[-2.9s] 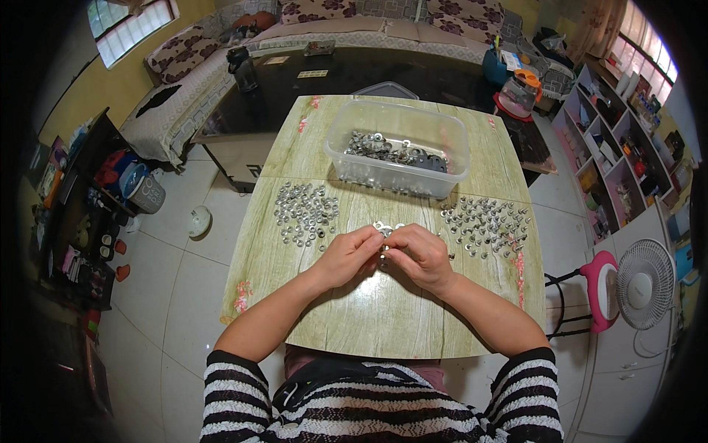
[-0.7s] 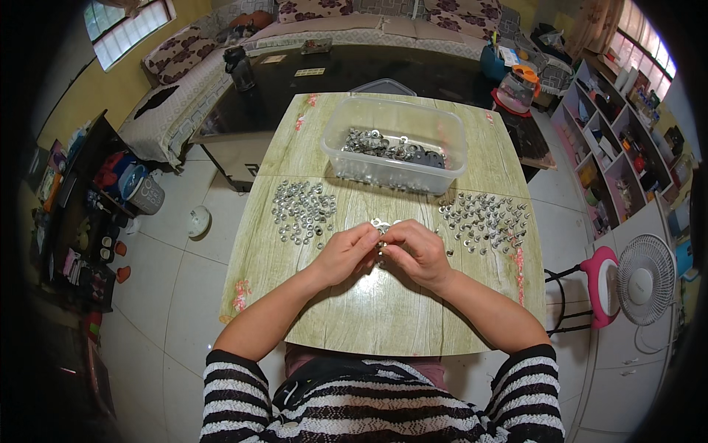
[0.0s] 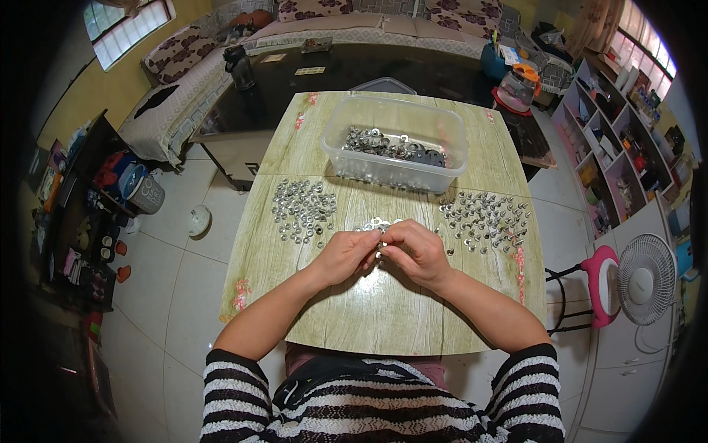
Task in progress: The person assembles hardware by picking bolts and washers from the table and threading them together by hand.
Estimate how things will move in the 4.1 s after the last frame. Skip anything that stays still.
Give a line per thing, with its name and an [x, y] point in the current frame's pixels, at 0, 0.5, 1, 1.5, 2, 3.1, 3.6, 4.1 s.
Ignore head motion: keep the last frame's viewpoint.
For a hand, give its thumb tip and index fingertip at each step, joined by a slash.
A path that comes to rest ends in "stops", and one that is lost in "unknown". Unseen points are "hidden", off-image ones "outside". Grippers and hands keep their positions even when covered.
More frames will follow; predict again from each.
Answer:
small steel bolt: [381, 245] [379, 245] [379, 247] [382, 242] [398, 231] stops
small steel nut: hidden [375, 245] [373, 247] [371, 233] [344, 219] [280, 227] [280, 220] hidden
left hand: [379, 235]/[375, 252] [376, 230]/[377, 254] [375, 229]/[374, 256] [370, 225]/[367, 251] [340, 223]/[340, 219] [277, 232]/[278, 221] [276, 226]/[275, 216] [350, 234]/[351, 224]
right hand: [385, 249]/[388, 238] [385, 250]/[387, 239] [383, 251]/[387, 240] [387, 247]/[390, 237] [402, 236]/[402, 226] [407, 232]/[407, 223] [400, 233]/[402, 225] [398, 227]/[399, 222]

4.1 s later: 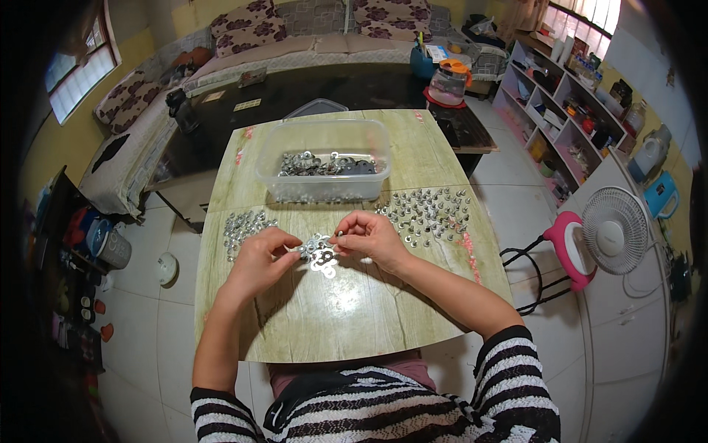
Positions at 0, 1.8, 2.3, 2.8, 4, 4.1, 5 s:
small steel bolt: [335, 239] [422, 220] hidden hidden hidden hidden hidden
flat steel washer: [332, 240] [318, 231] stops
steel bolt with nut and washer: hidden hidden hidden hidden [306, 147] [306, 147] [324, 251]
left hand: [295, 254]/[295, 244] [306, 257]/[307, 251] [306, 258]/[307, 251] [309, 259]/[308, 251] [310, 260]/[310, 254] [309, 260]/[309, 253] [320, 253]/[320, 250]
right hand: [338, 239]/[339, 234] [426, 226]/[425, 221] [383, 155]/[379, 147] [322, 151]/[308, 150] [312, 151]/[310, 146] [310, 147]/[308, 142] [328, 255]/[324, 243]

